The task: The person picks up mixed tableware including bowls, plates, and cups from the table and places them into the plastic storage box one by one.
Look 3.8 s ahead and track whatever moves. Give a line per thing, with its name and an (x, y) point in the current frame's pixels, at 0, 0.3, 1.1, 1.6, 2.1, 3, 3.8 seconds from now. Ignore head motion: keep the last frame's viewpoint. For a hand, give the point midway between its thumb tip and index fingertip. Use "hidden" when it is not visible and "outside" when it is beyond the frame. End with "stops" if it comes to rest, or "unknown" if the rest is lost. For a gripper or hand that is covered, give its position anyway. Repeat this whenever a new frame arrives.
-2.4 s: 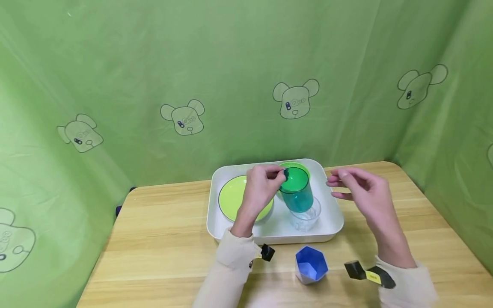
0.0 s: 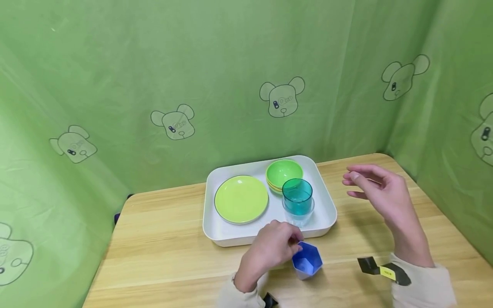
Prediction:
blue hexagonal cup: (307, 260) (304, 261) (272, 218) (251, 193) (254, 184) (269, 170) (290, 164)
left hand: (313, 244) (312, 243) (276, 198) (255, 177) (256, 169) (271, 160) (241, 178)

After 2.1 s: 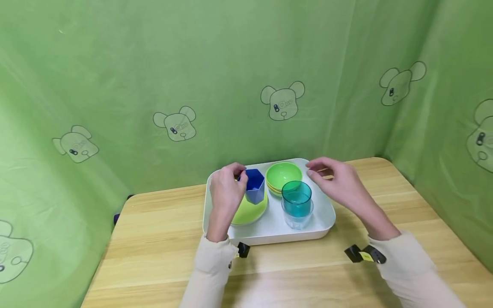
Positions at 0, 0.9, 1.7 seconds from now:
blue hexagonal cup: (254, 186) (269, 172) (290, 166)
left hand: (256, 171) (272, 162) (242, 179)
right hand: (318, 169) (286, 164) (308, 149)

